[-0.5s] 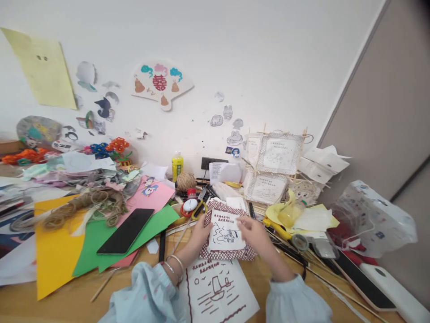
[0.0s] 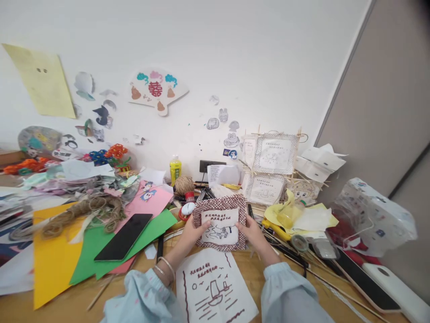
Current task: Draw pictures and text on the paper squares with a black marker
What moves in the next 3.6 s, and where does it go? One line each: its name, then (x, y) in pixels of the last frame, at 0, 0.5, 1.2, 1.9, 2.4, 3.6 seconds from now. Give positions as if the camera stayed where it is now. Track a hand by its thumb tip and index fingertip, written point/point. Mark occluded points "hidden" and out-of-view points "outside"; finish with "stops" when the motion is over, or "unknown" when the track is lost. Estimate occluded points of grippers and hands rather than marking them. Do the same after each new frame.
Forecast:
checkered-border card with pagoda drawing: hidden hidden hidden (187, 202) (221, 235) (224, 228)
checkered-border card with figure drawing: (220, 225) (223, 228) (224, 225) (228, 231) hidden hidden
left hand: (211, 221)/(205, 211) (215, 226)/(212, 220) (209, 218)/(212, 218) (177, 199)/(181, 199) (204, 212)/(206, 213) (212, 220)/(209, 215)
right hand: (235, 220)/(234, 214) (243, 210)/(241, 201) (243, 215)/(245, 218) (243, 218)/(242, 220) (235, 219)/(229, 219) (237, 221)/(237, 215)

